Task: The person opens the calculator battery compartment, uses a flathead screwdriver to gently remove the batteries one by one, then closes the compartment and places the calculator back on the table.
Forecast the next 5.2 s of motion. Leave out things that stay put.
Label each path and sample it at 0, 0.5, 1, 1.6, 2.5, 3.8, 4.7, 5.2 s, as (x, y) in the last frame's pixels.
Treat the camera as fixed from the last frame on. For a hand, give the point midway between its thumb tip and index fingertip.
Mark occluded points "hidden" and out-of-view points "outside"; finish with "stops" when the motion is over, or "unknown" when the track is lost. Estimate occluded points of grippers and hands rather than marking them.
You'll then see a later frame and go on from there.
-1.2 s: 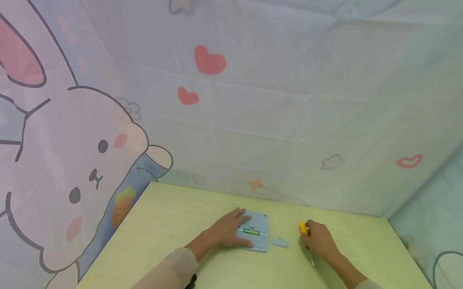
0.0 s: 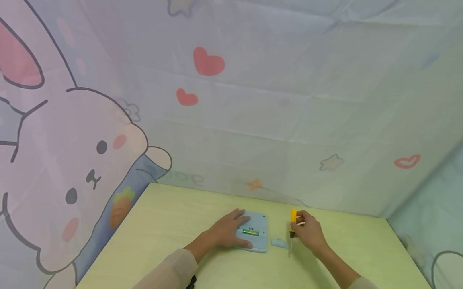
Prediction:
yellow-handled screwdriver: (293, 224) (288, 217) (280, 216) (275, 212) (267, 213) (271, 218) (278, 225) (272, 225)
right hand: (287, 215) (280, 211) (273, 210) (267, 207) (261, 208) (262, 216) (267, 221) (262, 222)

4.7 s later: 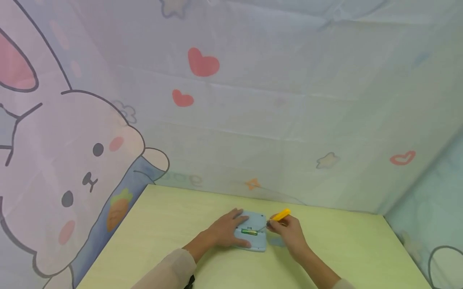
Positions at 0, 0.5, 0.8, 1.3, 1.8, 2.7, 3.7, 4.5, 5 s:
yellow-handled screwdriver: (277, 218) (271, 218) (277, 218) (264, 223) (270, 219) (270, 222) (272, 219) (286, 217) (289, 219)
right hand: (266, 215) (261, 216) (266, 215) (257, 221) (260, 217) (260, 220) (262, 217) (277, 212) (282, 214)

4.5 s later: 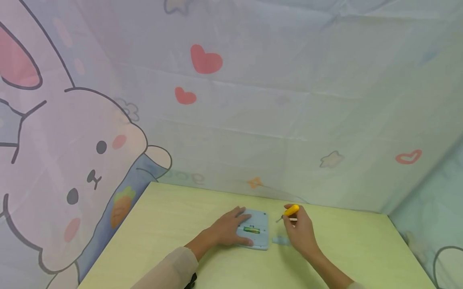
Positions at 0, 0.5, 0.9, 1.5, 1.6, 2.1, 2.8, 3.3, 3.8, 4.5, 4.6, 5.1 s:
yellow-handled screwdriver: (289, 212) (292, 215) (293, 214) (296, 213) (296, 213) (298, 212) (301, 211) (300, 212) (297, 220) (295, 230) stops
right hand: (280, 208) (285, 209) (287, 209) (289, 209) (290, 209) (291, 208) (295, 209) (294, 211) (292, 218) (291, 226) stops

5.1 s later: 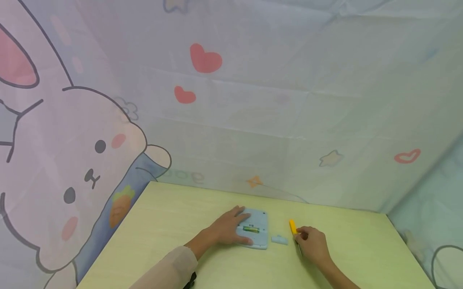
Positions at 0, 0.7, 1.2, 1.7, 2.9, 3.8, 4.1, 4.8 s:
right hand: (291, 228) (291, 229) (292, 231) (290, 227) (269, 226) (256, 226) (253, 225) (252, 225)

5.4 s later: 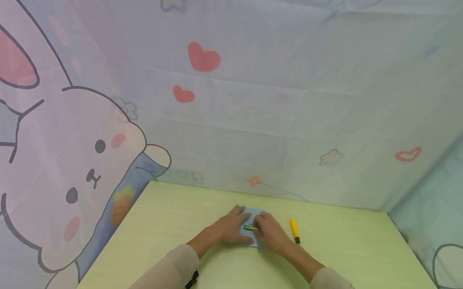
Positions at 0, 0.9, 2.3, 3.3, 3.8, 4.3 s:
green battery: (252, 228) (255, 229) (267, 226) (274, 225) (276, 224) (275, 228)
right hand: (252, 224) (254, 225) (266, 223) (272, 222) stops

